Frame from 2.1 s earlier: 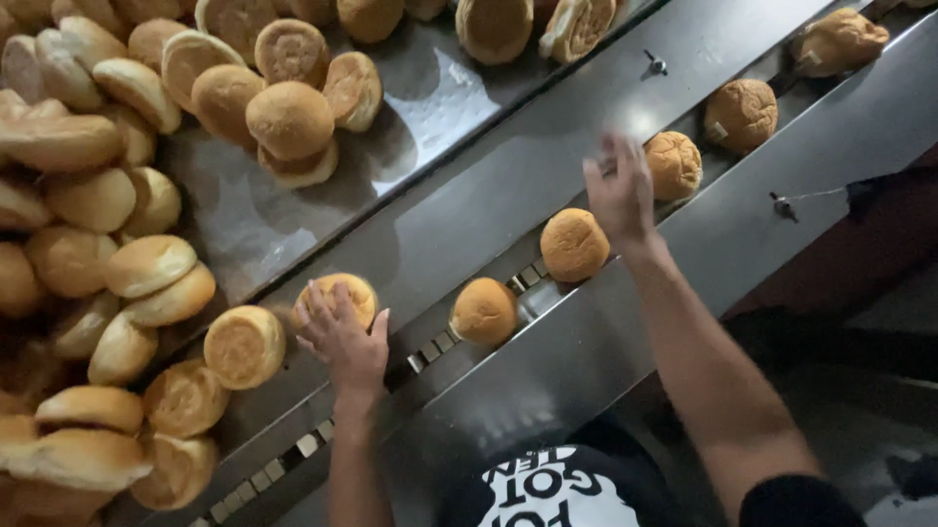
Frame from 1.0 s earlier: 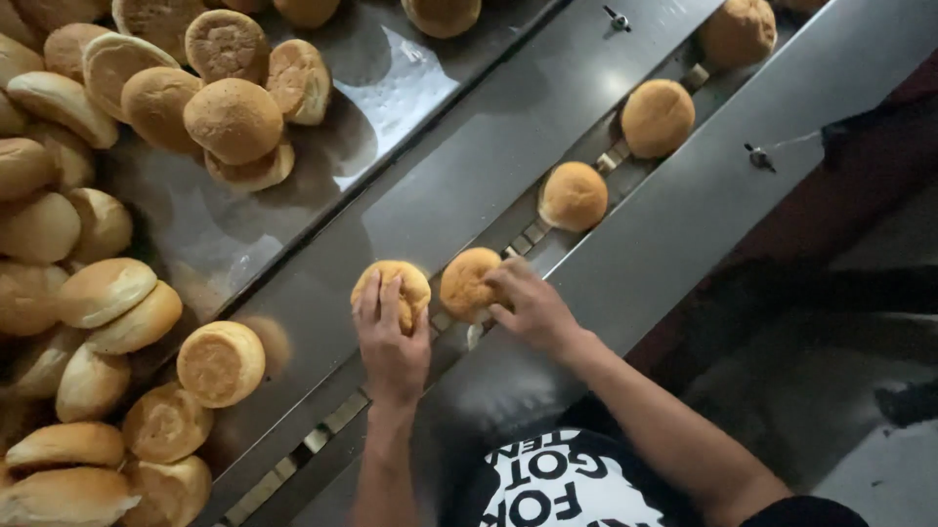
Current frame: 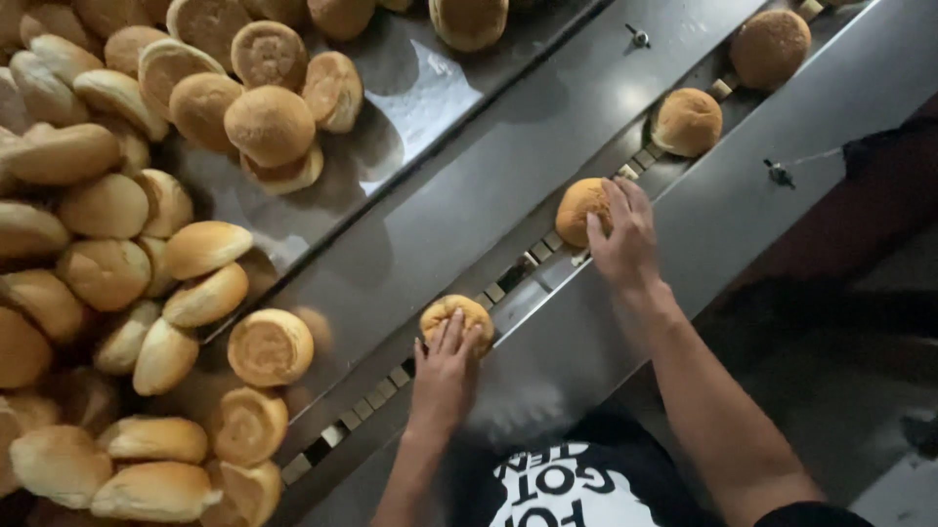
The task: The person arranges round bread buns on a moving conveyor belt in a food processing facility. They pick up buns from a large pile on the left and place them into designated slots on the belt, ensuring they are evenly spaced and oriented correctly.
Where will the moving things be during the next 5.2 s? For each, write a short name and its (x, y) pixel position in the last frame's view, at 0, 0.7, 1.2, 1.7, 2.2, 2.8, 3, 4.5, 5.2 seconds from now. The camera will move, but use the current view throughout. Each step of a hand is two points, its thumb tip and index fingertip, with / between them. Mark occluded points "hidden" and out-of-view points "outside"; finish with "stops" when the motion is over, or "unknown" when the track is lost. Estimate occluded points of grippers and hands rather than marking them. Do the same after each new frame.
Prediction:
creased golden bun: (456, 324) (814, 59) (814, 59) (814, 59) (814, 59) (814, 59) (814, 59) (814, 59) hidden
round golden bun: (589, 212) (691, 100) (691, 100) (691, 100) (691, 100) hidden hidden hidden hidden
dark brown bun: hidden outside (671, 65) (669, 151) (633, 180) (688, 140) stops
round golden bun: (469, 18) (469, 18) (465, 63) (538, 264) (474, 297) (521, 291) (521, 291) (521, 291) (655, 167)
round golden bun: hidden hidden hidden (446, 329) (446, 329) (589, 212) (627, 227) outside outside
round golden bun: hidden hidden hidden hidden (507, 297) (553, 238) (579, 234) (793, 79) (793, 79)
creased golden bun: hidden hidden hidden hidden hidden hidden hidden (461, 295) (555, 245)
round golden bun: hidden hidden hidden hidden hidden hidden hidden (453, 347) (503, 294)
pale-sided golden bun: hidden hidden hidden hidden hidden hidden hidden (383, 192) (392, 140)
round golden bun: hidden hidden hidden hidden hidden hidden hidden (541, 145) (449, 82)
round golden bun: hidden hidden hidden hidden hidden hidden hidden (587, 172) (510, 87)
left hand: (476, 362)/(477, 329) (468, 99)/(456, 21) (476, 98)/(470, 72) (497, 274)/(490, 256) (425, 313)/(415, 291) (583, 283)/(571, 236) (572, 261)/(569, 226) (424, 215)/(365, 194) (547, 278)/(533, 231)
right hand: (590, 214)/(605, 180) (501, 32)/outside (629, 146)/(653, 92) (619, 228)/(628, 176) (606, 220)/(607, 187) (591, 235)/(577, 213) (632, 223)/(616, 206) (614, 195)/(598, 145) (600, 209)/(602, 168)

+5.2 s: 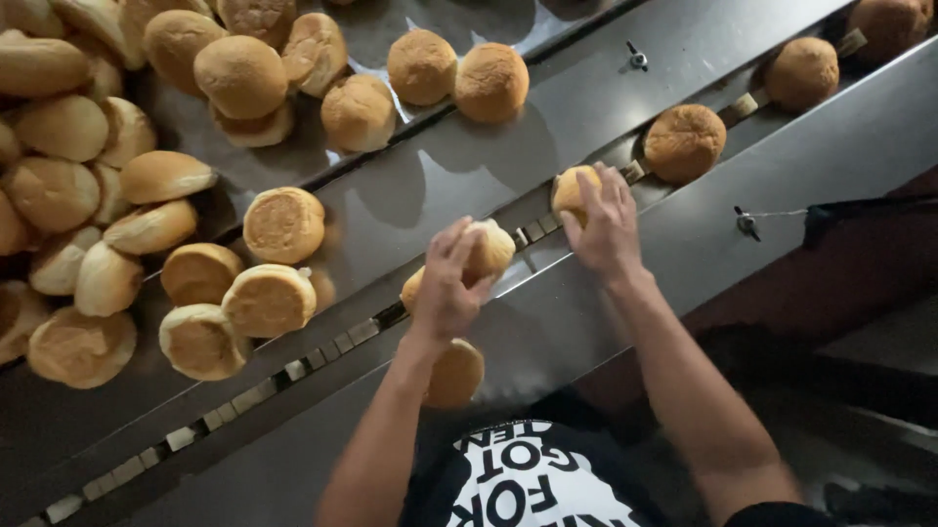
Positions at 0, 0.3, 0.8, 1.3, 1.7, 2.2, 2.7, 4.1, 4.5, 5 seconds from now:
round golden bun: (583, 193) (833, 72) (833, 72) (833, 72) (833, 72) (833, 72) hidden hidden hidden hidden
creased golden bun: (481, 252) (493, 209) (594, 208) (746, 126) (746, 126) (746, 126) (746, 126) hidden hidden hidden
round golden bun: (419, 290) (501, 257) (491, 276) (609, 207) (609, 207) (609, 207) (609, 207) (609, 207) (609, 207) hidden
round golden bun: (451, 373) (451, 373) (451, 373) (473, 361) (460, 361) (439, 301) hidden (655, 129) stops
pale-sided golden bun: (359, 113) (359, 113) (359, 113) (359, 113) (359, 113) (359, 113) (359, 113) (359, 113) (358, 143) (476, 258)
round golden bun: (422, 67) (422, 67) (422, 67) (422, 67) (422, 67) (471, 131) (455, 265) (686, 208) stops
round golden bun: (491, 82) (491, 82) (491, 82) (491, 82) (502, 102) (530, 180) (527, 293) (551, 185) stops
round golden bun: (284, 225) (284, 225) (284, 225) (284, 225) (284, 225) (284, 225) (284, 225) (284, 225) (270, 211) (368, 220)
left hand: (489, 282)/(482, 233) (481, 218)/(456, 183) (471, 295)/(464, 254) (489, 378)/(474, 322) (463, 388)/(453, 345) (443, 309)/(429, 283) (475, 289)/(459, 245) (389, 314)/(363, 281) (315, 250)/(273, 193) (384, 225)/(378, 206)
right hand: (559, 223)/(568, 182) (472, 290)/(482, 233) (579, 203)/(606, 177) (513, 136)/(532, 81) (510, 136)/(515, 101) (542, 199)/(542, 171) (551, 318)/(549, 289) (379, 164)/(382, 113) (369, 183)/(366, 152) (504, 289)/(493, 258)

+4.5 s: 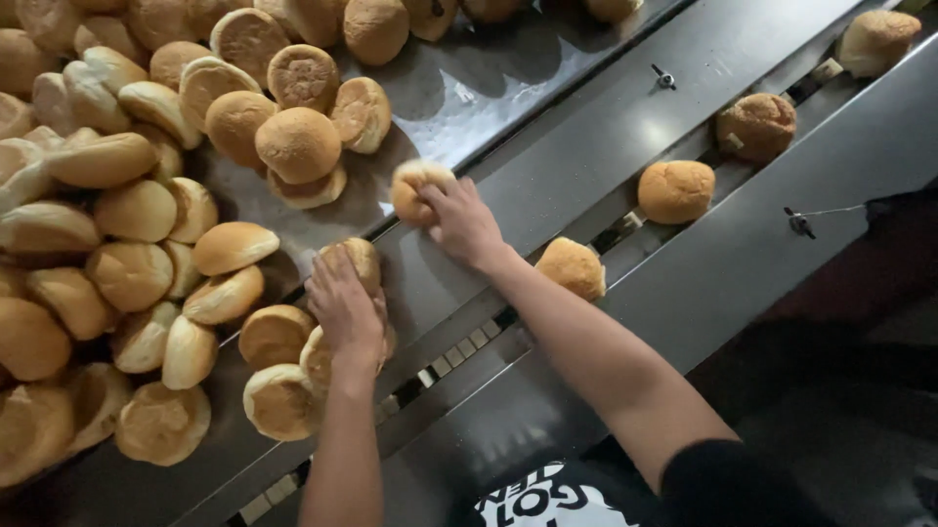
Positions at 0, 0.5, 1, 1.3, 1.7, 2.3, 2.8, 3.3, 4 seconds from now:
pale-sided golden bun: (421, 192) (563, 289) (805, 277) (805, 277) (805, 277) (805, 277) (805, 277) (805, 277) hidden
round golden bun: (349, 268) (463, 261) (627, 297) (624, 309) (556, 302) (694, 202) stops
pale-sided golden bun: (322, 356) (322, 356) (322, 356) (351, 349) (387, 368) (497, 383) (580, 320) (617, 266) (786, 146)
pale-sided golden bun: (284, 401) (284, 401) (284, 401) (284, 401) (332, 425) (460, 378) (447, 368) (517, 369) hidden
left hand: (381, 299)/(339, 249) (465, 267)/(453, 250) (597, 300)/(568, 264) (423, 348)/(365, 313) (405, 380)/(392, 343) (437, 368)/(419, 327) (406, 372)/(393, 331) (500, 360)/(499, 325) (360, 338)/(313, 317)
right hand: (428, 228)/(422, 199) (572, 315)/(559, 285) (628, 306)/(645, 258) (623, 313)/(632, 273) (553, 304)/(571, 262) (470, 412)/(456, 330) (567, 335)/(572, 281) (611, 271)/(615, 218) (464, 294)/(446, 258)

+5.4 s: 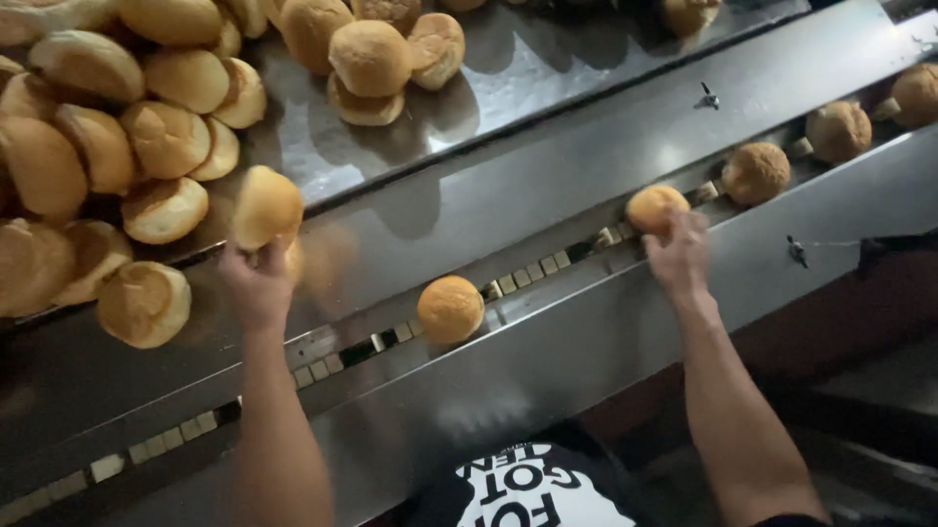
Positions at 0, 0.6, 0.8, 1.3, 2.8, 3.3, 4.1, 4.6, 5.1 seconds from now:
flat-bottomed brown bun: (658, 209) (733, 194) (733, 194) (733, 194) hidden hidden hidden hidden hidden
pale-edged golden bun: (267, 209) (595, 291) (648, 244) (705, 177) (705, 177) hidden hidden hidden hidden
round golden bun: (278, 258) (407, 293) (441, 325) (624, 245) (624, 245) (624, 245) hidden hidden hidden
pale-sided golden bun: (366, 104) (366, 104) (366, 104) (366, 104) (373, 360) (270, 420) outside stops
creased golden bun: (435, 50) (435, 50) (435, 50) (435, 50) (421, 371) (450, 316) (244, 404) stops
pale-sided golden bun: (144, 303) (144, 303) (144, 303) (144, 303) (144, 303) (144, 303) (254, 337) (373, 347) (421, 326)
dimpled golden bun: hidden hidden hidden (3, 266) (3, 266) (3, 266) (3, 266) outside (138, 331)
pale-bottomed bun: hidden hidden hidden hidden outside outside outside outside (36, 360)
left hand: (282, 240)/(267, 238) (413, 310)/(425, 303) (438, 334)/(429, 336) (413, 224)/(380, 177) (428, 394)/(409, 346) (378, 397)/(353, 354) (257, 327)/(230, 304) (75, 290)/outside (109, 336)/(113, 323)
right hand: (653, 243)/(672, 209) (586, 275)/(593, 243) (643, 227)/(660, 214) (595, 180)/(609, 148) (462, 379)/(459, 309) (478, 299)/(505, 264) (337, 395)/(318, 345) (404, 346)/(393, 325) (413, 368)/(413, 333)

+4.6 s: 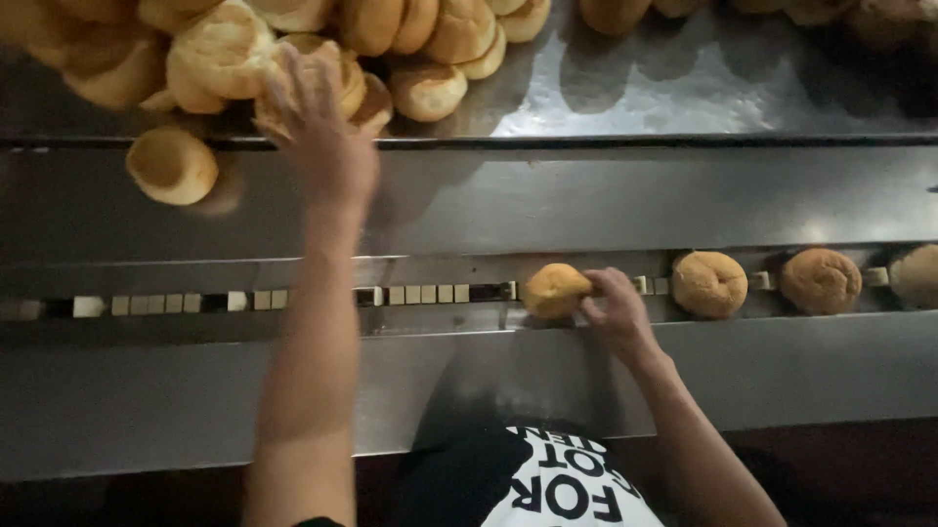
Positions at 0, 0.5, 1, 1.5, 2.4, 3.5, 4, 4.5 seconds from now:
pale-sided golden bun: (557, 291) (645, 288) (714, 283) (714, 283) (714, 283) hidden hidden hidden
dimpled golden bun: (312, 85) (420, 187) (636, 297) (782, 281) (782, 281) hidden hidden hidden
pale-bottomed bun: (223, 51) (317, 178) (553, 290) (616, 280) (651, 282) hidden hidden hidden
round golden bun: hidden hidden (455, 283) (529, 288) (495, 293) (895, 261) stops
dimpled golden bun: hidden hidden hidden (670, 283) (779, 274) hidden hidden hidden
round golden bun: hidden hidden hidden hidden hidden (629, 11) (567, 271) (605, 351)
round brown bun: hidden hidden hidden hidden hidden outside (929, 14) outside
pale-sided golden bun: hidden hidden hidden hidden hidden outside (550, 186) (532, 185)
pale-sided golden bun: hidden hidden hidden hidden hidden outside (652, 172) (652, 172)
left hand: (364, 129)/(322, 58) (399, 181)/(385, 172) (544, 330)/(528, 281) (537, 299)/(533, 282) (518, 334)/(517, 330) outside (561, 197)/(575, 135) (585, 377)/(568, 328)
right hand: (590, 302)/(584, 278) (618, 324)/(630, 292) (641, 291)/(666, 262) (666, 293)/(702, 262) (667, 290)/(674, 262) outside (724, 147)/(768, 107) (712, 275)/(739, 255)

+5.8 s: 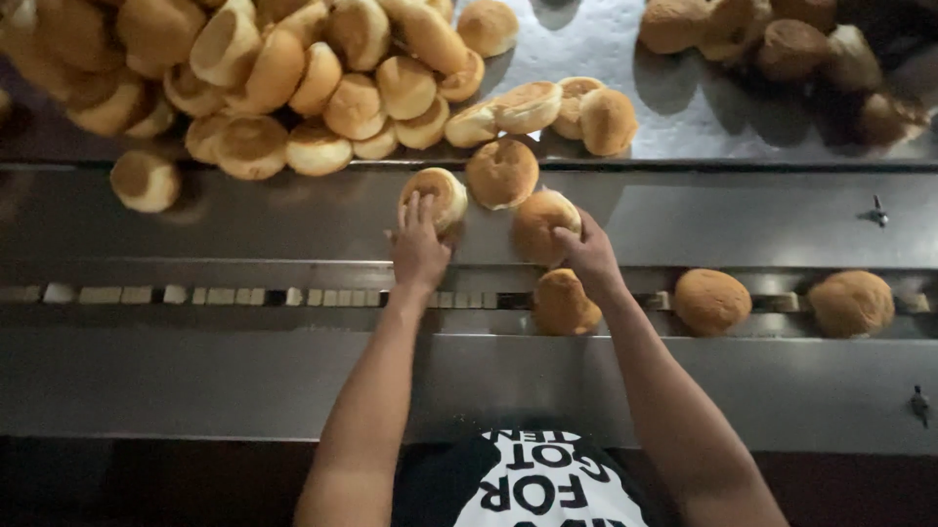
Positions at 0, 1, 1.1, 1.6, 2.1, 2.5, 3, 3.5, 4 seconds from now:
pale-sided golden bun: (434, 202) (444, 297) (456, 295) (520, 284) (565, 297) (624, 292) hidden hidden hidden
pale-sided golden bun: (545, 227) (560, 303) (560, 303) (560, 303) (560, 303) (560, 303) (560, 303) hidden hidden
round brown bun: (501, 173) (482, 174) (480, 175) (402, 267) (492, 209) stops
round golden bun: (607, 122) (607, 122) (607, 122) (607, 122) (607, 122) (607, 122) (610, 141) (506, 297) (547, 301)
pale-sided golden bun: (318, 149) (318, 149) (318, 149) (318, 149) (322, 144) (370, 193) (381, 295) (409, 292) (409, 292)
flat-bottomed golden bun: (251, 146) (251, 146) (251, 146) (251, 146) (251, 146) (251, 146) (251, 146) (251, 146) (342, 227)
left hand: (449, 240)/(431, 196) (466, 325)/(464, 301) (470, 316)/(472, 293) (361, 270)/(351, 252) (346, 171)/(317, 128) (373, 213)/(365, 199) (361, 289)/(351, 289) (345, 264)/(323, 244) (344, 243)/(324, 220)
right hand: (553, 233)/(561, 205) (488, 202)/(504, 144) (487, 204)/(495, 148) (456, 308)/(431, 261) (555, 300)/(559, 276) (602, 205)/(620, 165) (604, 160)/(617, 127) (503, 329)/(510, 278) (533, 311)/(546, 260)

